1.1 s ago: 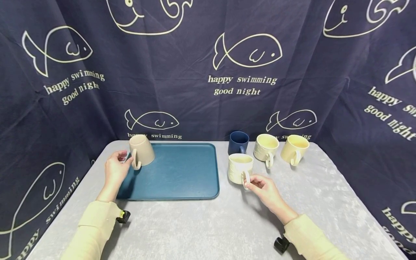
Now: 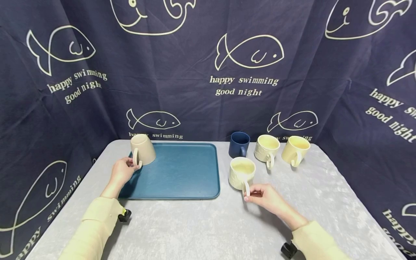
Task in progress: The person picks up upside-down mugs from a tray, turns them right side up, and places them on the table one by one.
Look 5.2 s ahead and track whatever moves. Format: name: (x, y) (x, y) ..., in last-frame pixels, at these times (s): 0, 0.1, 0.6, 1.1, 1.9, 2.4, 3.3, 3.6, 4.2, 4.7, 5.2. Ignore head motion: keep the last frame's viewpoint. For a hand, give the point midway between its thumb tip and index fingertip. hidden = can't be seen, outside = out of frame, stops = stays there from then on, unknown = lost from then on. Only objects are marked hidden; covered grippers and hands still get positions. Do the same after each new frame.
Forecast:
tall beige mug: (143, 149) (143, 149) (143, 149) (143, 150) (145, 150) (146, 151) (153, 153) (158, 153) (168, 148) (178, 148) (187, 152)
left hand: (139, 165) (139, 165) (139, 166) (141, 166) (145, 163) (147, 161) (152, 157) (157, 156) (166, 152) (175, 152) (183, 155)
right hand: (249, 199) (249, 201) (249, 204) (249, 203) (256, 194) (256, 186) (251, 177) (251, 173) (249, 163) (243, 158) (240, 154)

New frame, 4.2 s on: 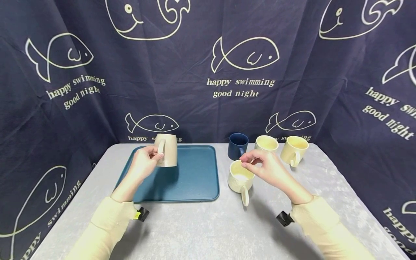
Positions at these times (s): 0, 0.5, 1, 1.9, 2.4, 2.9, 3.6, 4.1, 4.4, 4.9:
tall beige mug: (166, 150) (175, 150) (184, 153) (201, 175) (208, 188) (213, 197) (216, 200) (218, 197) (219, 193) (218, 190)
left hand: (164, 155) (173, 155) (180, 157) (196, 173) (204, 182) (209, 189) (214, 188) (216, 181) (215, 179) (216, 177)
right hand: (246, 164) (240, 159) (236, 155) (220, 165) (215, 173) (216, 183) (220, 187) (225, 184) (228, 182) (231, 181)

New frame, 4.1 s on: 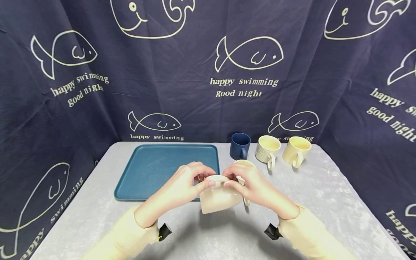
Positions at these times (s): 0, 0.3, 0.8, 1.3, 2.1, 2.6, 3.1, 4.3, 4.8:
tall beige mug: (220, 196) (222, 193) (221, 189) (219, 190) (214, 191) (213, 193) (212, 197) (226, 176) (244, 163)
left hand: (219, 181) (218, 178) (219, 177) (217, 178) (218, 174) (221, 176) (223, 179) (219, 167) (209, 168)
right hand: (227, 183) (231, 181) (234, 180) (235, 182) (232, 184) (230, 183) (226, 186) (244, 175) (265, 164)

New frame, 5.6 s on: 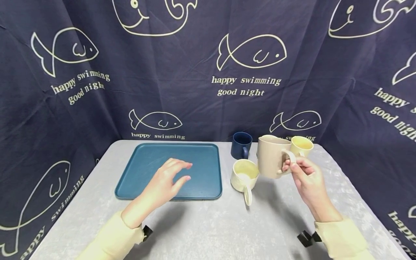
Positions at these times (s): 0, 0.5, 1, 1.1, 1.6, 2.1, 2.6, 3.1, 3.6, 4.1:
tall beige mug: (273, 157) (278, 162) (278, 167) (277, 169) (275, 171) (273, 174) (274, 175) (276, 178) (278, 180) (278, 181)
right hand: (295, 164) (297, 170) (293, 177) (292, 178) (290, 181) (288, 184) (288, 188) (291, 196) (291, 204) (294, 201)

